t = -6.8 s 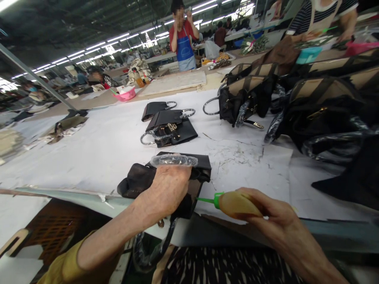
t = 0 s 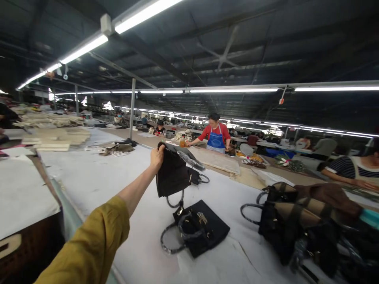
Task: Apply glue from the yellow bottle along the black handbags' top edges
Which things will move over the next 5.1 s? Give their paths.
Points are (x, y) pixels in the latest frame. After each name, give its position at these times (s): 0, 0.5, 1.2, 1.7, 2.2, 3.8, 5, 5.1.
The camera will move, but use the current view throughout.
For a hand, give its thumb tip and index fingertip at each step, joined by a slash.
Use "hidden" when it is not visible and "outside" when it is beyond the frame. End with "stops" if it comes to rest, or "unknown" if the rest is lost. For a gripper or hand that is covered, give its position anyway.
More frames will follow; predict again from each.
black handbag with wrapped handles: (175, 171) (204, 226) outside outside outside outside outside outside
left hand: (163, 146)/(165, 153) (209, 188)/(200, 191) outside (237, 278)/outside outside outside outside outside

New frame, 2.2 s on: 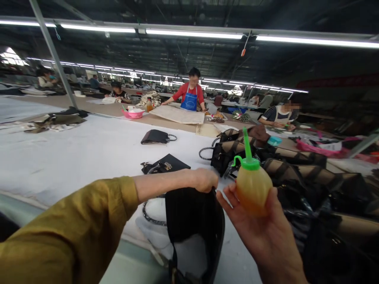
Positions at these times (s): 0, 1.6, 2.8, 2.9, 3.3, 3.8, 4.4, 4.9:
yellow glue bottle with green nozzle: (253, 187) (265, 194) (263, 205) (276, 211) (282, 233) (263, 215) (246, 198) (243, 187)
black handbag with wrapped handles: (192, 222) (197, 239) (201, 233) (204, 235) (194, 215) (163, 219) (160, 218) (161, 215)
left hand: (208, 190)/(210, 194) (176, 231)/(169, 236) (175, 204)/(178, 204) (177, 203)/(182, 203) (187, 168)/(187, 173) (186, 183)/(187, 186) (183, 182)/(185, 186) (182, 180)/(185, 184)
right hand: (277, 183)/(249, 175) (279, 190)/(255, 183) (277, 197)/(257, 188) (292, 203)/(268, 193) (300, 234)/(269, 216) unknown

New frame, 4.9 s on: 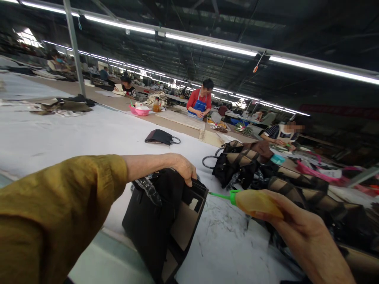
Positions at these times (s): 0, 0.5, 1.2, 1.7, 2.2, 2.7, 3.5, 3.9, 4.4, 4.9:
yellow glue bottle with green nozzle: (257, 204) (249, 200) (247, 206) (245, 210) (248, 223) (239, 241) (226, 267) (228, 246) (223, 235) (216, 231)
black handbag with wrapped handles: (165, 221) (164, 218) (164, 219) (166, 221) (167, 223) (167, 221) (168, 219) (168, 211) (164, 214) (162, 224)
left hand: (189, 187)/(192, 192) (188, 184)/(190, 189) (189, 185)/(191, 189) (189, 187)/(191, 189) (191, 190)/(192, 192) (190, 190)/(191, 192) (188, 193)/(188, 194) (183, 191)/(185, 189) (183, 196)/(182, 192) (182, 203)/(182, 197)
right hand: (260, 211)/(256, 195) (256, 205)/(251, 191) (255, 214)/(248, 200) (252, 217)/(245, 203) (255, 227)/(248, 214) (248, 249)/(239, 231) (240, 276)/(224, 257) (239, 255)/(228, 237) (232, 242)/(221, 224) (223, 237)/(214, 224)

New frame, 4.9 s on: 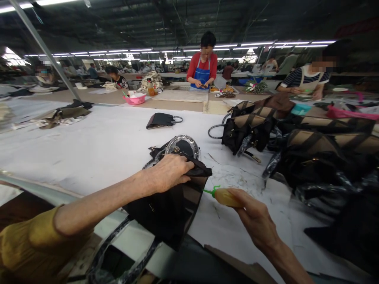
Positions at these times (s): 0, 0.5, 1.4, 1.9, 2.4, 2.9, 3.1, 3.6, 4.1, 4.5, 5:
yellow glue bottle with green nozzle: (228, 198) (229, 203) (229, 204) (229, 216) (230, 224) (230, 230) (229, 225) (230, 230) (230, 253) (232, 258) (235, 262)
black handbag with wrapped handles: (169, 201) (167, 212) (167, 212) (167, 217) (169, 212) (170, 205) (169, 207) stops
left hand: (186, 178)/(186, 173) (187, 189)/(183, 183) (187, 189)/(184, 184) (187, 192)/(184, 187) (188, 189)/(186, 183) (189, 184)/(188, 177) (190, 183)/(188, 177) (189, 185)/(188, 178) (189, 187)/(188, 180) stops
right hand: (236, 202)/(225, 192) (230, 207)/(227, 199) (229, 207)/(224, 197) (231, 221)/(224, 210) (232, 229)/(224, 221) (230, 237)/(223, 226) (230, 231)/(222, 222) (229, 237)/(223, 229) (231, 263)/(222, 243) (231, 267)/(223, 249) (233, 271)/(225, 252)

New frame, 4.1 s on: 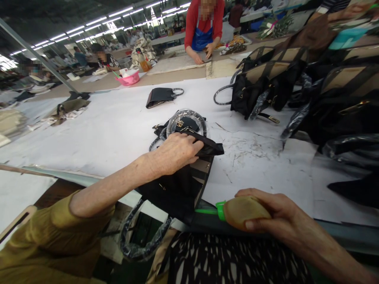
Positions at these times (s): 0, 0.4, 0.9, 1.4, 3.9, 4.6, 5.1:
yellow glue bottle with green nozzle: (244, 213) (246, 217) (249, 220) (251, 225) hidden outside (254, 75)
black handbag with wrapped handles: (178, 177) (177, 179) (178, 179) (179, 178) (177, 164) (219, 150) (213, 147)
left hand: (196, 158)/(194, 151) (196, 159)/(194, 152) (196, 160)/(194, 153) (196, 160)/(194, 153) (192, 144)/(196, 135) (231, 190)/(224, 192) (210, 184)/(194, 194)
right hand: (245, 221)/(234, 205) (245, 224)/(236, 209) (247, 227)/(238, 212) (247, 229)/(241, 222) unknown

